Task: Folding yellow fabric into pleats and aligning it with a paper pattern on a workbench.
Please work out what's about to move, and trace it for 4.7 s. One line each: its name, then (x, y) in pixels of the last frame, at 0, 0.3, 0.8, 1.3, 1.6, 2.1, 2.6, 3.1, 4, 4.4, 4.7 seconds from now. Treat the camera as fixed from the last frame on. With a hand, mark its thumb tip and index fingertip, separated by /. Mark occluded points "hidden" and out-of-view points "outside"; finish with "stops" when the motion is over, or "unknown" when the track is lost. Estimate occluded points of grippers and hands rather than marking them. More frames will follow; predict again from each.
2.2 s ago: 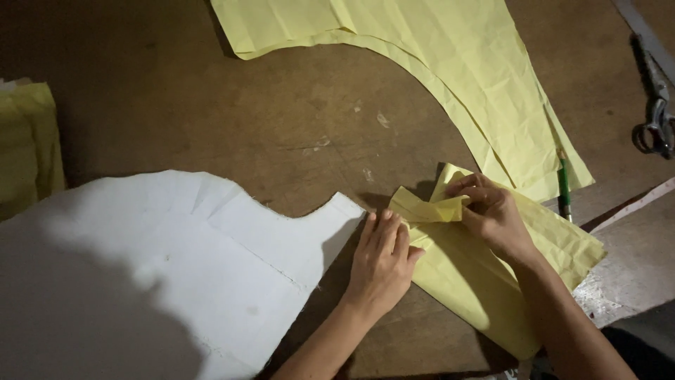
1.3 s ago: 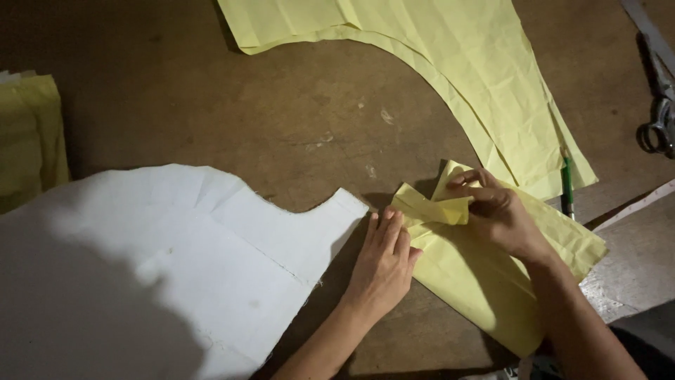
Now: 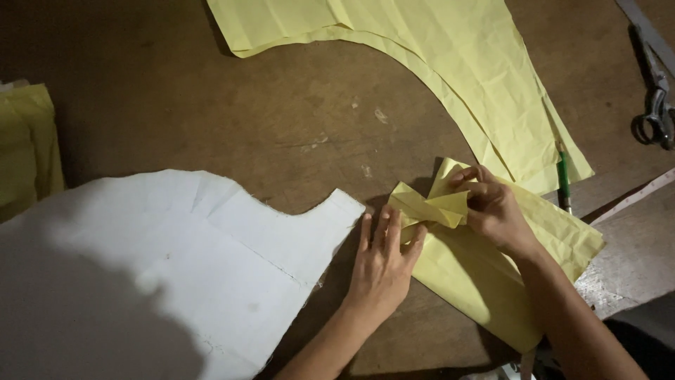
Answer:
left hand: (402, 254)/(420, 225) (403, 260)/(420, 225) (404, 253)/(414, 229) (403, 253)/(408, 219) (402, 246)/(407, 223) (403, 254)/(418, 222) (405, 251)/(410, 239) (386, 263)/(379, 235) (386, 249)/(386, 251) (415, 226)/(426, 215) (415, 235)/(419, 226)
right hand: (448, 210)/(445, 200) (444, 211)/(437, 196) (439, 220)/(440, 209) (444, 221)/(445, 212) (439, 219)/(456, 215) (485, 231)/(443, 221) (439, 231)/(428, 210) (438, 233)/(425, 211) (440, 231)/(428, 220) (437, 232)/(428, 222) (467, 226)/(442, 211)

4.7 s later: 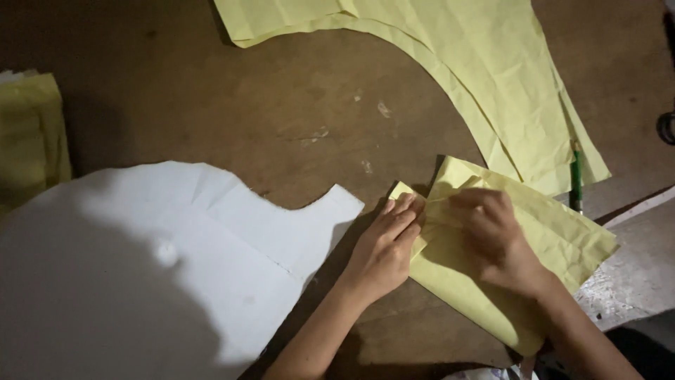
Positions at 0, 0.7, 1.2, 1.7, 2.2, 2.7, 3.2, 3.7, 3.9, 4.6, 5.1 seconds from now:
left hand: (413, 234)/(418, 226) (411, 236)/(415, 227) (411, 236)/(412, 228) (418, 239)/(412, 228) (421, 242)/(409, 236) (422, 241)/(408, 237) (420, 239)/(414, 234) (415, 244)/(423, 240) (417, 245)/(425, 241) (421, 241)/(426, 236) (421, 241)/(427, 235)
right hand: (466, 229)/(441, 212) (469, 210)/(475, 198) (462, 209)/(456, 195) (446, 222)/(448, 217) (443, 221)/(455, 219) (445, 223)/(447, 216) (444, 224)/(448, 218) (440, 218)/(446, 215) (440, 214)/(447, 211) (442, 213)/(453, 215) (432, 226)/(468, 230)

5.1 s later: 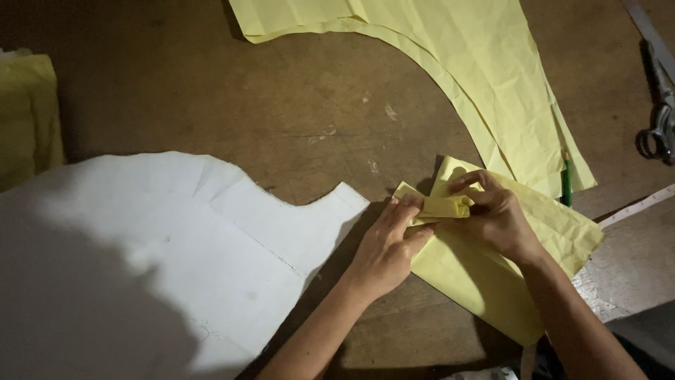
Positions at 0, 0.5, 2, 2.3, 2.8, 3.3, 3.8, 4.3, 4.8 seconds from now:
left hand: (427, 239)/(433, 234) (425, 239)/(428, 236) (413, 233)/(418, 233) (421, 234)/(433, 216) (415, 237)/(422, 232) (411, 229)/(410, 227) (420, 231)/(419, 240) (389, 237)/(389, 230) (399, 231)/(403, 234)
right hand: (439, 225)/(473, 229) (440, 221)/(464, 223) (476, 203)/(481, 212) (491, 190)/(487, 212) (444, 239)/(429, 223) (441, 237)/(426, 225) (432, 250)/(426, 219) (442, 238)/(427, 230) (440, 240)/(429, 234)

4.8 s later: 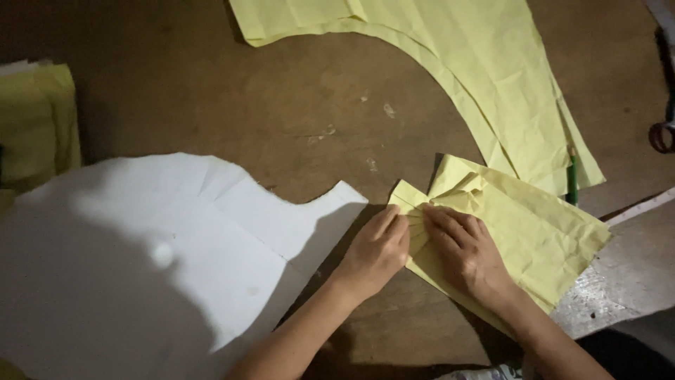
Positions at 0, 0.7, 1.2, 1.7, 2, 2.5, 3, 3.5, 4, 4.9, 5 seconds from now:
pleated yellow fabric piece: (494, 242) (491, 243) (463, 265) (464, 264) (464, 264) (464, 265) (457, 267) (454, 266) (453, 266) (459, 261) (460, 261)
left hand: (398, 228)/(401, 231) (421, 242)/(423, 201) (400, 214)/(428, 180) (420, 215)/(426, 198) (418, 218)/(429, 196) (416, 221)/(433, 201) (401, 200)/(421, 189) (413, 205)/(416, 201) (402, 216)/(423, 194) (397, 210)/(423, 194) (403, 205)/(424, 193)
right hand: (437, 237)/(426, 231) (432, 247)/(432, 216) (429, 255)/(429, 224) (448, 227)/(456, 222) (444, 226)/(451, 230) (451, 203)/(455, 201) (435, 221)/(434, 216) (446, 218)/(436, 208) (427, 217)/(419, 207) (427, 226)/(424, 201) (426, 232)/(425, 199)

